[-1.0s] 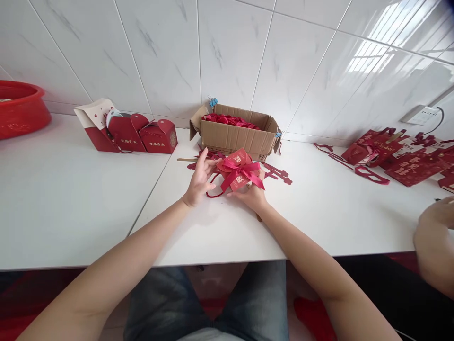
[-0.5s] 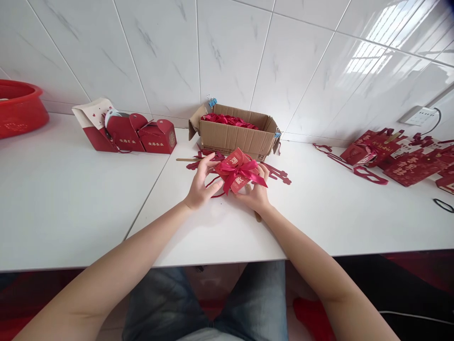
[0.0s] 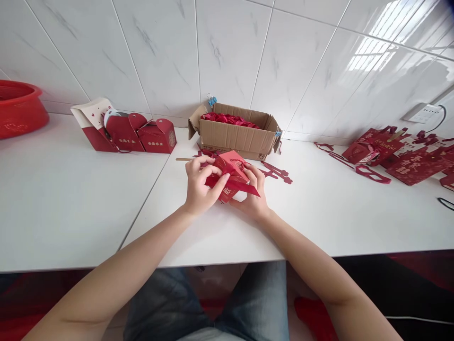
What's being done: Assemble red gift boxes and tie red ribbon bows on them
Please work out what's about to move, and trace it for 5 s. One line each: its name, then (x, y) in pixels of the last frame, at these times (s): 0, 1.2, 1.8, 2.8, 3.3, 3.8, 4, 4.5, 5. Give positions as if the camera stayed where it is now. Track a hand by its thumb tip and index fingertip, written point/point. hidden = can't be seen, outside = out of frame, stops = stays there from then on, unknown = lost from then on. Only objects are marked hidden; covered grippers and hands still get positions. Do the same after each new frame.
red gift box with ribbon bow: (231, 176) (236, 173) (235, 174) (220, 185) (227, 199) stops
left hand: (226, 174)/(220, 176) (217, 179)/(215, 158) (224, 177)/(209, 155) (213, 168)/(215, 161) (224, 179)/(224, 172) (222, 179)/(218, 176) (222, 180)/(217, 176) (224, 178)/(217, 172) (221, 179)/(218, 168)
right hand: (227, 195)/(243, 169) (230, 194)/(252, 167) (229, 193)/(251, 168) (230, 194)/(234, 180) (239, 180)/(238, 175) (228, 186)/(236, 181) stops

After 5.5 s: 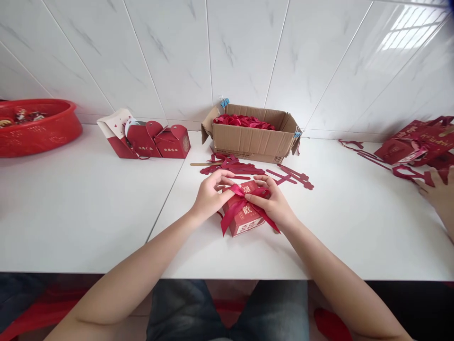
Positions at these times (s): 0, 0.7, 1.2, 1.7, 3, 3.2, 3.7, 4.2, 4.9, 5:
red gift box with ribbon bow: (243, 208) (245, 206) (256, 199) (271, 180) (337, 167) outside stops
cream and red cartoon couple gift box: (116, 133) (116, 133) (116, 133) (116, 133) hidden hidden hidden (185, 165) (252, 196) (252, 196)
left hand: (237, 187)/(234, 177) (233, 192)/(234, 174) (248, 218)/(243, 180) (254, 208)/(245, 174) unknown
right hand: (245, 192)/(254, 180) (249, 190)/(256, 176) (287, 167)/(275, 169) (267, 190)/(282, 159) (330, 168)/(368, 155) (298, 167)/(313, 150) (264, 184)/(263, 170) (256, 173)/(262, 164) (262, 180)/(266, 171) (262, 179)/(264, 176)

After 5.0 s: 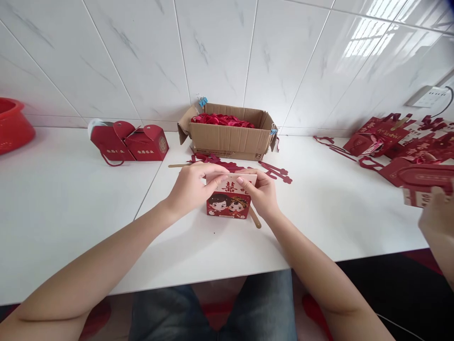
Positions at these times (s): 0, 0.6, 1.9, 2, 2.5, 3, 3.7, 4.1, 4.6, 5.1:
cream and red cartoon couple gift box: (230, 195) (203, 194) (241, 210) stops
gold handle strip: (255, 218) (255, 218) (246, 179) (245, 179) (245, 180) (242, 182) (246, 179) (244, 180) (246, 182) (244, 177)
left hand: (228, 175)/(229, 175) (196, 178)/(191, 176) (246, 170)/(243, 170) (244, 169)/(242, 171) (244, 174)/(243, 178) (242, 177)/(241, 179) (239, 175)/(242, 177) (240, 173)/(240, 175) (242, 174)/(241, 177) (243, 179)/(244, 180)
right hand: (237, 177)/(241, 174) (237, 180)/(237, 181) (244, 170)/(244, 170) (242, 172)/(242, 171) (243, 177)/(241, 170) (241, 181)/(244, 179) (242, 177)/(239, 168) (242, 177)/(242, 173) (244, 178)/(245, 174) (243, 182)/(246, 179)

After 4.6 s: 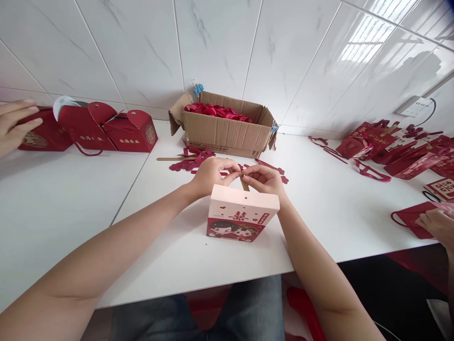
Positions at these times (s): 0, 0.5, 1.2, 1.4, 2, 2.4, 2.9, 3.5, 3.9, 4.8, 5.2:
cream and red cartoon couple gift box: (239, 214) (239, 214) (239, 214) (239, 212) (229, 210) (228, 213) (219, 197) (222, 207) (222, 207) (225, 207) (224, 213)
gold handle strip: (245, 183) (243, 178) (266, 177) (291, 180) (244, 222) (249, 223) (240, 202) (229, 210) (229, 209) (218, 194) (204, 188)
left hand: (241, 174)/(240, 177) (242, 180)/(242, 181) (238, 188)/(247, 156) (235, 203)/(240, 154) (231, 193)/(229, 190) (230, 196)/(228, 195) (214, 183)/(212, 183) (220, 190)/(219, 191) (220, 191)/(219, 193) (222, 198)/(214, 174) (204, 198)/(184, 181)
right hand: (243, 179)/(244, 174) (242, 183)/(246, 179) (274, 165)/(277, 162) (298, 162)/(297, 160) (242, 212)/(240, 214) (248, 207)/(243, 213) (239, 195)/(239, 192) (232, 197)/(230, 197) (233, 196)/(231, 198) (232, 193)/(242, 194) (236, 198)/(248, 199)

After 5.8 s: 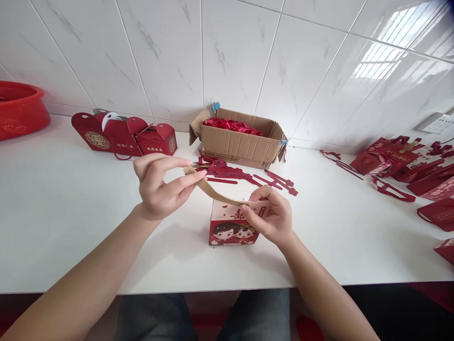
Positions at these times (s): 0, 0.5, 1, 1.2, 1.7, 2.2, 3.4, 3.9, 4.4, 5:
cream and red cartoon couple gift box: (235, 224) (225, 234) (224, 234) (224, 234) (229, 228) (232, 227) (236, 211) (234, 208) (234, 205) (229, 186)
gold handle strip: (211, 191) (214, 211) (214, 211) (214, 212) (213, 224) (214, 214) (216, 217) (216, 220) (216, 222) (221, 212)
left hand: (197, 172)/(203, 178) (234, 208)/(238, 200) (234, 211)/(234, 211) (234, 215)/(234, 214) (225, 221)/(232, 226) (233, 220)/(236, 220) (233, 221)/(232, 217) (231, 221)/(234, 213) (234, 223)/(235, 223) (230, 206)/(233, 208)
right hand: (244, 207)/(254, 205) (237, 229)/(244, 226) (237, 228)/(245, 224) (237, 227)/(245, 222) (236, 230)/(245, 228) (237, 221)/(245, 211) (238, 218)/(242, 219) (239, 221)/(244, 222) (239, 219)/(240, 216) (238, 204)/(232, 202)

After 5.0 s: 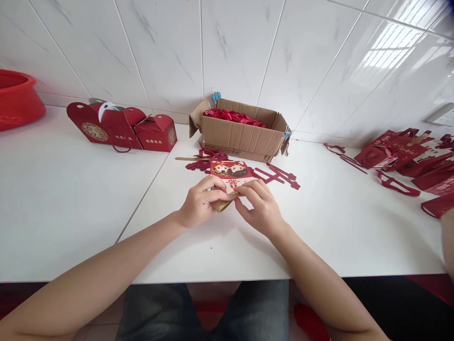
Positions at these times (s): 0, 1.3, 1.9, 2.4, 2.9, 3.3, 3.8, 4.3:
cream and red cartoon couple gift box: (230, 178) (231, 174) (241, 179) (321, 157) (312, 157) stops
gold handle strip: (222, 205) (241, 197) (240, 153) (339, 131) (320, 136) stops
small red gift box with folded top: (156, 134) (156, 134) (156, 134) (156, 134) (156, 134) (157, 130) (158, 132) (220, 168)
left hand: (231, 199)/(234, 200) (227, 189)/(214, 162) (225, 186)/(224, 181) (222, 189)/(222, 180) (209, 177)/(204, 165) (173, 142)/(140, 125) (171, 136)/(137, 121) (214, 182)/(202, 153)
right hand: (239, 197)/(233, 194) (252, 188)/(250, 195) (244, 188)/(252, 168) (307, 166)/(323, 171) (307, 173)/(320, 171) (300, 173)/(315, 167) (299, 175)/(314, 167) (305, 175)/(315, 169)

